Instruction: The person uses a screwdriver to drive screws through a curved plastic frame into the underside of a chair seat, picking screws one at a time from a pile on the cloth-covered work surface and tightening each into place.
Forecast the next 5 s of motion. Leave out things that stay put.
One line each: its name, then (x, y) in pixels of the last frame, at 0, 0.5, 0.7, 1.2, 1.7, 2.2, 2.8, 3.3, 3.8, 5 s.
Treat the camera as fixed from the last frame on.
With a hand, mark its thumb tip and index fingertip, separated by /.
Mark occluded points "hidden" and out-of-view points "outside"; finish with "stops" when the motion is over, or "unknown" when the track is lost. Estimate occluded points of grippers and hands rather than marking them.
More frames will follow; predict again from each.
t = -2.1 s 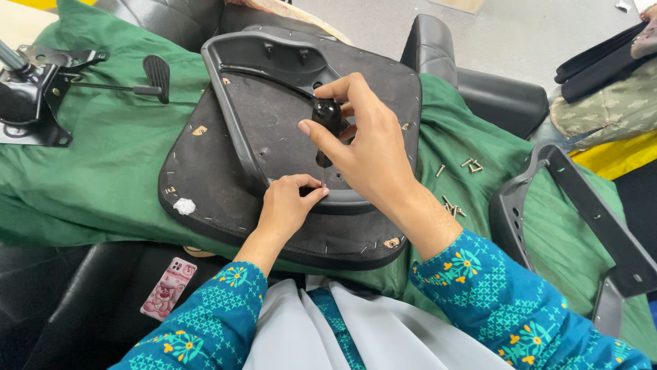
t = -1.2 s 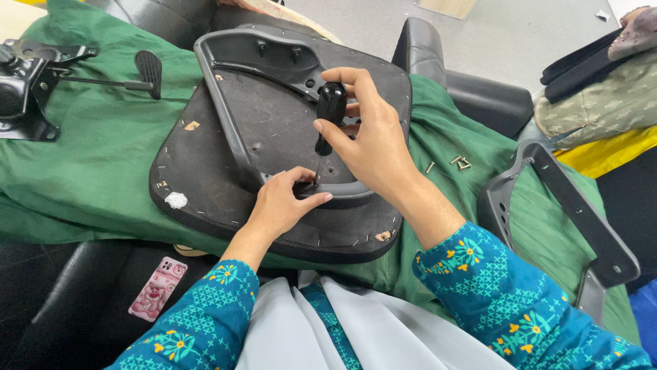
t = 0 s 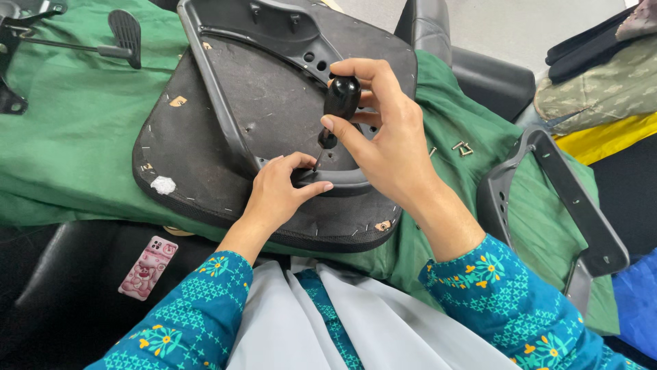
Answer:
left hand: (329, 188)/(313, 165) (317, 171)/(311, 170) stops
right hand: (327, 119)/(338, 69) (323, 98)/(328, 68) (329, 100)/(320, 64) (317, 109)/(318, 95) (316, 96)/(320, 75) (325, 96)/(318, 67) (320, 93)/(321, 68) (312, 97)/(320, 79) (330, 95)/(328, 75) (326, 90)/(319, 66)

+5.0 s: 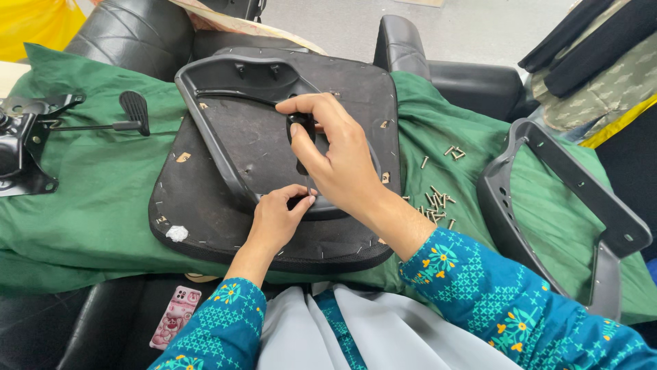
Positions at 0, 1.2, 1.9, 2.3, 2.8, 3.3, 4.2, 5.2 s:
black-handled screwdriver: (302, 145) (309, 141) (328, 148) (330, 148) (321, 149) stops
left hand: (312, 199)/(312, 194) (317, 202)/(309, 198) (326, 219)/(301, 189) (325, 228)/(298, 185) (328, 228)/(311, 187) (328, 209)/(313, 191) (318, 193)/(314, 190) (319, 193)/(308, 194)
right hand: (293, 131)/(284, 112) (303, 132)/(287, 107) (324, 155)/(323, 104) (327, 153)/(329, 106) (319, 155)/(315, 108) (306, 136)/(308, 119) (306, 134)/(316, 116) (312, 131)/(314, 120)

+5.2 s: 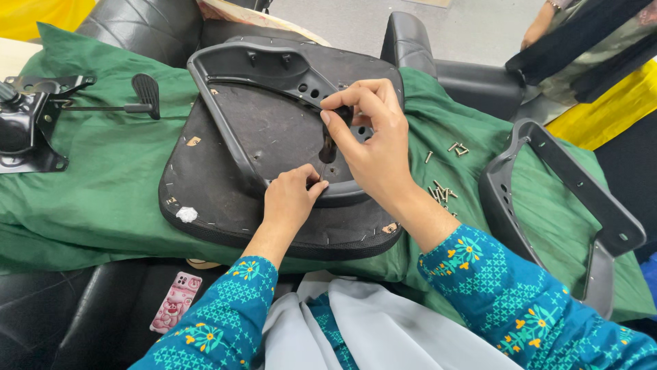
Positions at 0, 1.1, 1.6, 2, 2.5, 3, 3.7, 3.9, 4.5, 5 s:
right hand: (327, 116)/(330, 105) (327, 112)/(327, 104) (319, 125)/(316, 106) (321, 121)/(320, 108) (320, 124)/(320, 107) (337, 115)/(329, 95) (335, 122)/(327, 103) (331, 122)/(324, 105) (324, 121)/(322, 105) (315, 126)/(325, 115)

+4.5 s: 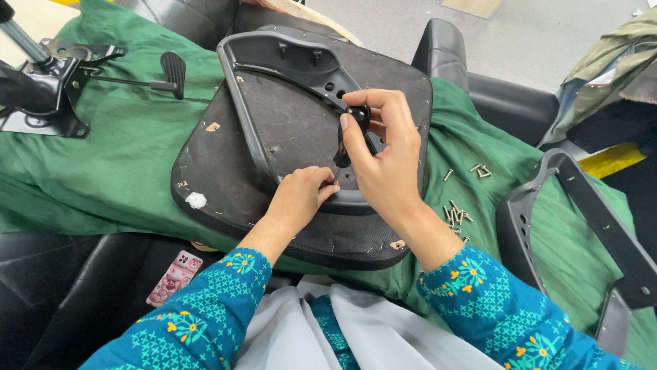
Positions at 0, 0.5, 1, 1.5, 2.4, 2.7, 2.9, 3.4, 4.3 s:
black-handled screwdriver: (349, 137) (349, 143) (352, 133) (344, 136) (362, 132) (361, 133) (364, 131) (359, 140) (360, 135)
left hand: (337, 189)/(329, 185) (336, 185)/(327, 182) (337, 181)/(333, 177) (335, 178)/(330, 176) (337, 181)/(335, 177) (337, 181)/(334, 176) (338, 182)/(337, 174) (337, 181)/(336, 176) (341, 182)/(328, 182)
right hand: (347, 118)/(348, 102) (337, 122)/(349, 112) (353, 116)/(354, 98) (343, 122)/(340, 107) (363, 120)/(363, 97) (358, 113)/(361, 97) (369, 115)/(370, 94) (353, 122)/(361, 108) (357, 124)/(368, 99)

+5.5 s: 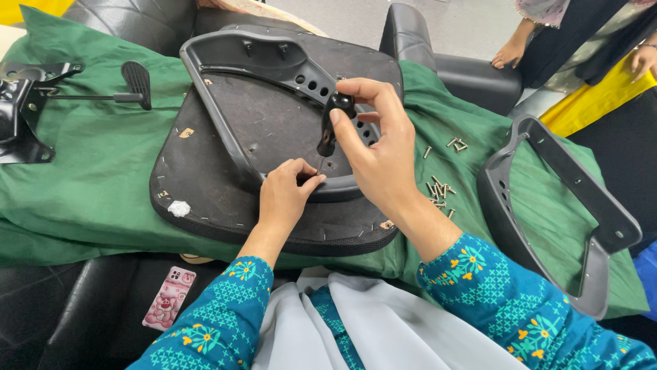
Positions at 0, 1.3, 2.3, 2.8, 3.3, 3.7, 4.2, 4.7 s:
right hand: (335, 114)/(342, 90) (340, 112)/(338, 91) (341, 116)/(336, 96) (326, 115)/(335, 105) (333, 116)/(340, 100) (347, 114)/(344, 93) (328, 113)/(332, 99) (327, 111)/(329, 95)

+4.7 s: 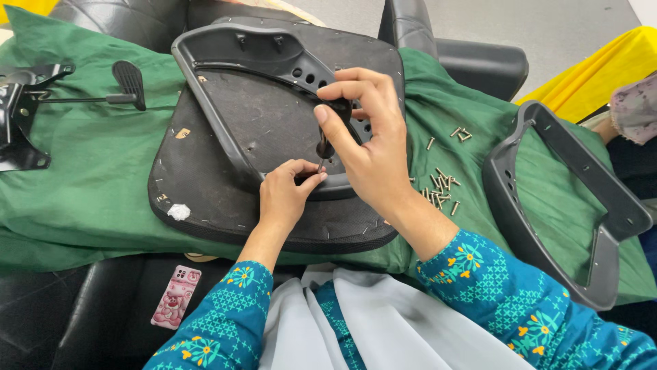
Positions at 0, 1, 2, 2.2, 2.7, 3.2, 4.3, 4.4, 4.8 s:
black-handled screwdriver: (331, 128) (333, 128) (325, 128) (322, 120) (320, 124) (325, 141) (327, 142) (325, 140) (323, 145)
left hand: (324, 175)/(320, 172) (324, 181)/(319, 178) (323, 184)/(323, 171) (320, 184)/(321, 177) (321, 183)/(321, 173) (322, 181)/(321, 179) (317, 187)/(311, 183) stops
right hand: (326, 111)/(328, 94) (341, 107)/(331, 88) (312, 106)/(311, 77) (322, 107)/(316, 80) (323, 103)/(316, 77) (318, 114)/(318, 98) (313, 118)/(317, 101) (322, 119)/(320, 100) (311, 125)/(316, 104)

